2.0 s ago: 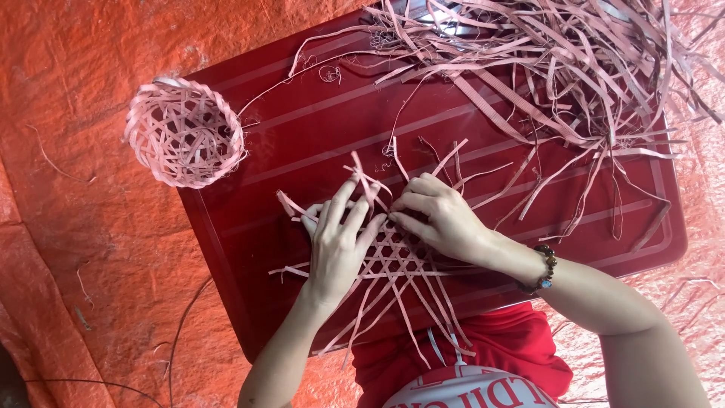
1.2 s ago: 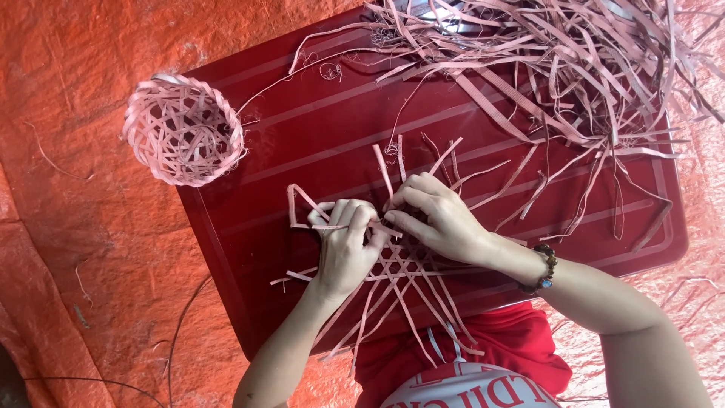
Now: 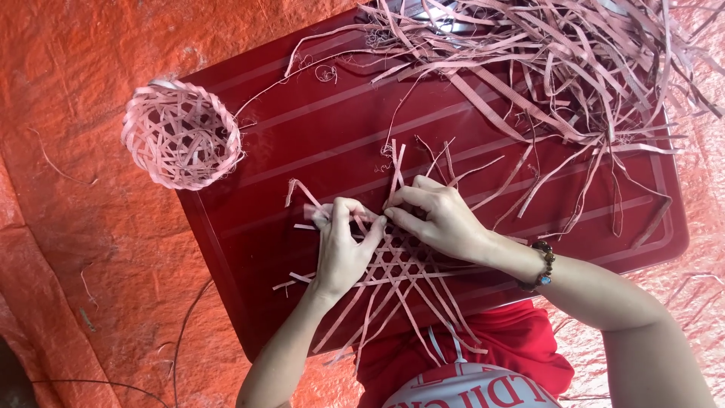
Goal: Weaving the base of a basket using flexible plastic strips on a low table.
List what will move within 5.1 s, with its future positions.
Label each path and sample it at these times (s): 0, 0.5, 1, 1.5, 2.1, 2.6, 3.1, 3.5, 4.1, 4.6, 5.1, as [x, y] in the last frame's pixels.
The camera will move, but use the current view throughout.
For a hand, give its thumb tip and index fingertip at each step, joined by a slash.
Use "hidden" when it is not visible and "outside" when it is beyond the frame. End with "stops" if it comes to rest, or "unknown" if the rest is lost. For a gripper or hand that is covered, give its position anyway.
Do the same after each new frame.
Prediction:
pink woven lattice basket base: [392, 250] [391, 250] [394, 247] [395, 243] [398, 258] [397, 267] [385, 241] [389, 240] [391, 246] [380, 237] [387, 244]
left hand: [384, 216]/[364, 216] [377, 218]/[356, 187] [383, 227]/[382, 202] [389, 227]/[375, 206] [394, 242]/[358, 187] [384, 243]/[386, 225] [368, 216]/[364, 216] [370, 210]/[372, 205] [384, 218]/[384, 208] [364, 211]/[363, 204] [375, 218]/[372, 213]
right hand: [392, 213]/[394, 209] [394, 209]/[396, 207] [395, 204]/[397, 203] [397, 196]/[401, 194] [386, 224]/[384, 222] [387, 228]/[381, 224] [399, 216]/[392, 211] [384, 212]/[393, 208] [381, 221]/[398, 220] [391, 230]/[385, 227] [394, 199]/[374, 186]

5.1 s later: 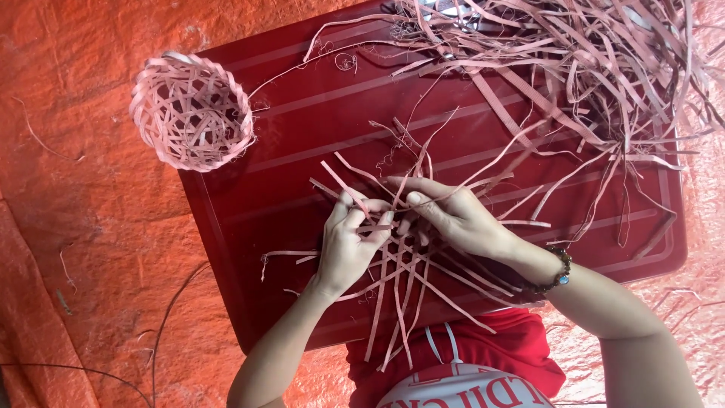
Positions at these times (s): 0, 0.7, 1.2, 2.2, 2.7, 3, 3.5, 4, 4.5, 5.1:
right hand: [413, 195]/[391, 181] [405, 225]/[397, 221] [415, 206]/[401, 194] [415, 210]/[416, 203] [405, 203]/[411, 202] [404, 202]/[407, 201] [407, 197]/[405, 196] [373, 279]/[367, 276] [375, 265]/[366, 271] [398, 269]/[384, 279]

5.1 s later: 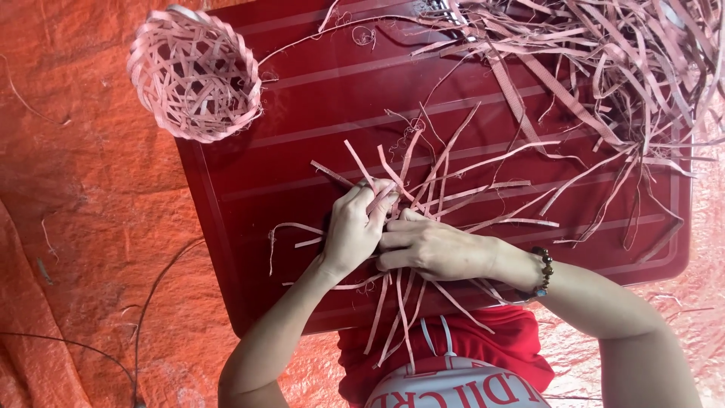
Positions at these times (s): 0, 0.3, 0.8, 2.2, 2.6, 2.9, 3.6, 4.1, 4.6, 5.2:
pink woven lattice basket base: [401, 229] [405, 226] [421, 229] [433, 237] [429, 235] [429, 238] [437, 237] [428, 236] [424, 233] [426, 229]
left hand: [395, 194]/[394, 187] [396, 191]/[396, 186] [400, 193]/[398, 182] [419, 194]/[422, 194] [411, 200]/[413, 192] [417, 208]/[414, 200] [416, 204]/[424, 205] [408, 208]/[429, 201] [398, 205]/[410, 196] [410, 195]/[409, 190]
right hand: [402, 258]/[387, 268] [391, 263]/[391, 266] [426, 190]/[431, 186] [427, 209]/[444, 206] [427, 208]/[438, 204] [428, 206]/[433, 207] [435, 198]/[437, 209] [424, 204]/[432, 204] [426, 201]/[435, 198] [434, 190]/[427, 193]

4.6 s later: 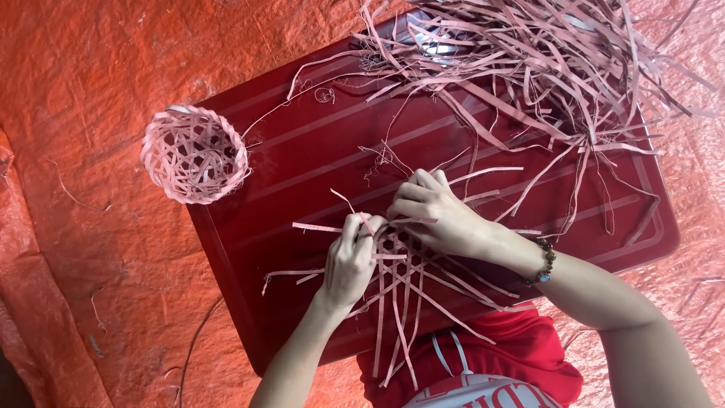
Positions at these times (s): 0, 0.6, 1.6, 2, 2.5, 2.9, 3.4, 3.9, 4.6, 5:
pink woven lattice basket base: [399, 250] [397, 246] [403, 250] [394, 252] [383, 245] [374, 234] [389, 240] [384, 232] [399, 240] [405, 243]
left hand: [375, 230]/[382, 220] [380, 219]/[378, 215] [381, 221]/[379, 217] [384, 231]/[379, 217] [366, 224]/[367, 221] [341, 213]/[342, 206] [370, 224]/[374, 217] [356, 217]/[356, 211] [376, 231]/[389, 223] [384, 233]/[391, 224]
right hand: [394, 222]/[400, 217] [395, 211]/[391, 215] [402, 215]/[400, 220] [388, 219]/[387, 221] [396, 216]/[393, 212] [410, 208]/[410, 205] [423, 238]/[411, 237] [395, 237]/[381, 222] [394, 200]/[387, 179] [386, 215]/[387, 197]

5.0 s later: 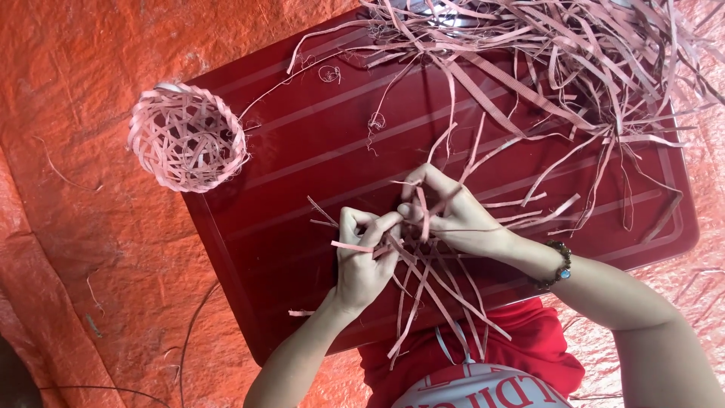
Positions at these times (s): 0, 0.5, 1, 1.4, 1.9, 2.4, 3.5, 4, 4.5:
pink woven lattice basket base: [416, 238] [393, 238] [396, 237] [396, 236] [394, 239] [397, 240] [392, 234] stops
left hand: [393, 227]/[402, 219] [374, 207]/[373, 209] [378, 212]/[372, 212] [390, 214]/[383, 212] [375, 209]/[375, 214] [377, 214]/[374, 212] [363, 207]/[363, 208] [365, 207]/[367, 204] [377, 217]/[373, 208]
right hand: [397, 208]/[397, 189] [388, 235]/[386, 228] [404, 234]/[375, 214] [416, 211]/[399, 198] [414, 227]/[406, 213] [410, 213]/[404, 204] [415, 202]/[416, 198] [412, 203]/[412, 199] [417, 199]/[414, 192]

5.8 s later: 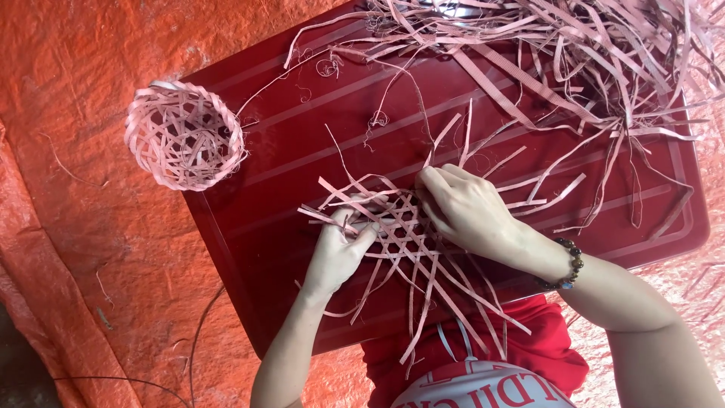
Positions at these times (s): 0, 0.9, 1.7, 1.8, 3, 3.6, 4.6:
left hand: [371, 237]/[371, 215] [370, 234]/[374, 206] [377, 234]/[379, 212] [377, 233]/[379, 211] [376, 230]/[375, 198] [375, 223]/[373, 194] [376, 232]/[384, 200]
right hand: [425, 200]/[430, 192] [422, 197]/[427, 193] [422, 196]/[427, 192] [422, 196]/[426, 191] [427, 200]/[428, 194] [391, 243]/[412, 180] [413, 195]/[427, 190]

